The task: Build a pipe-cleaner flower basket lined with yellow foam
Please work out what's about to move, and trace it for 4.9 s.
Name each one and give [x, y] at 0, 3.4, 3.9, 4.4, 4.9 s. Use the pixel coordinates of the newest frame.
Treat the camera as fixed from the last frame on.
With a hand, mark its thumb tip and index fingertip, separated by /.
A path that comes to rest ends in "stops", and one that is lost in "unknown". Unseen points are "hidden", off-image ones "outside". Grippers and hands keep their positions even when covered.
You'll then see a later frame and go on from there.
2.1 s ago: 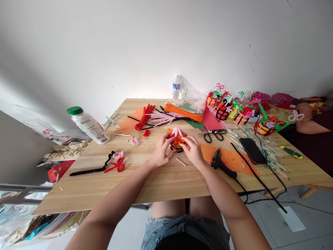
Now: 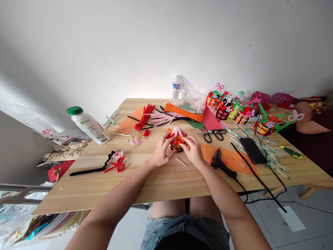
pink pipe-cleaner bow: [135, 141] [136, 144] [144, 145] [155, 145] [168, 154]
left hand: [175, 150]/[176, 136] [146, 149]/[146, 146] [146, 147]/[149, 145] [159, 149]/[159, 138] [170, 160]/[169, 143]

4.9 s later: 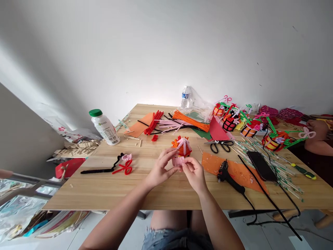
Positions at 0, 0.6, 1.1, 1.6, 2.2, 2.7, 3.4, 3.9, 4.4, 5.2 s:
pink pipe-cleaner bow: [178, 162] [179, 175] [177, 178] [176, 176] [177, 174] [178, 167] [175, 176] [174, 177] [174, 177] [180, 171]
left hand: [178, 167]/[178, 151] [180, 175]/[179, 181] [180, 179]/[180, 182] [179, 172]/[180, 158] [181, 166]/[178, 162] [182, 164]/[178, 167] [173, 178]/[173, 177] [173, 177]/[173, 177] [173, 178]/[171, 177] [185, 173]/[183, 173]
right hand: [182, 163]/[183, 164] [182, 169]/[178, 171] [180, 172]/[177, 175] [178, 173]/[177, 174] [178, 171]/[176, 171] [186, 163]/[184, 163] [177, 173]/[171, 174] [177, 174]/[170, 176] [178, 174]/[172, 177] [182, 166]/[182, 167]

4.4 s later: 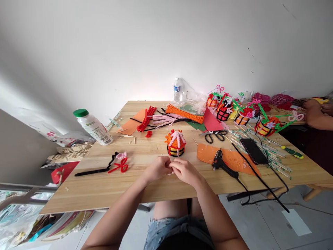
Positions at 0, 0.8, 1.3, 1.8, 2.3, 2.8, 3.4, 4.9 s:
pink pipe-cleaner bow: [170, 169] [175, 163] [176, 164] [175, 162] [175, 164] [175, 167] [174, 162] [203, 171]
left hand: [170, 171]/[168, 169] [180, 164]/[178, 165] [178, 163]/[178, 165] [179, 163]/[177, 163] [179, 163]/[176, 166] [179, 167]/[176, 172] [177, 160]/[176, 165] [205, 167]/[203, 173]
right hand: [174, 166]/[168, 170] [177, 158]/[177, 159] [178, 158]/[177, 159] [178, 156]/[179, 157] [176, 159]/[178, 159] [174, 162]/[175, 162] [176, 159]/[176, 159] [228, 167]/[224, 158]

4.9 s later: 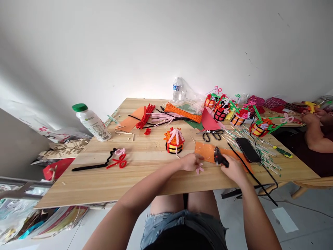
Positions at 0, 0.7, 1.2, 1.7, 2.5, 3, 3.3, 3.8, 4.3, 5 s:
pink pipe-cleaner bow: [200, 168] [179, 168] [166, 154] [168, 156] stops
black hot glue gun: [220, 158] [213, 149] [190, 148] [190, 147] [190, 146] [184, 152] [179, 156] [177, 160] [177, 163] [178, 160]
left hand: [202, 164]/[200, 170] [182, 167]/[184, 173] [169, 153]/[169, 158] stops
right hand: [224, 165]/[220, 156] [213, 153]/[205, 153] [190, 154]/[187, 155] [190, 153]/[188, 157] [189, 153]/[188, 151] [186, 160]/[188, 146] [185, 163]/[184, 149] [185, 166]/[179, 155] stops

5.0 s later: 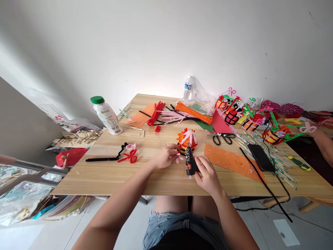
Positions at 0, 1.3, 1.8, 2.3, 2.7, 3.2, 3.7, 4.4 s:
pink pipe-cleaner bow: [179, 158] [178, 158] [179, 152] [183, 154] [184, 159] [182, 157] [186, 150] [189, 138]
black hot glue gun: [190, 162] [188, 165] [221, 156] [224, 160] stops
left hand: [180, 155]/[182, 160] [181, 156]/[180, 161] [181, 151]/[181, 156] [186, 154]/[186, 158] [188, 162]/[186, 166] [186, 158]/[185, 156] [188, 148]/[185, 152] [187, 138]/[189, 141]
right hand: [197, 169]/[193, 156] [195, 173]/[189, 160] [224, 162]/[222, 153] [197, 161]/[194, 152] [186, 157]/[180, 153] [186, 151]/[185, 153] [192, 147]/[188, 147] [193, 142]/[189, 141]

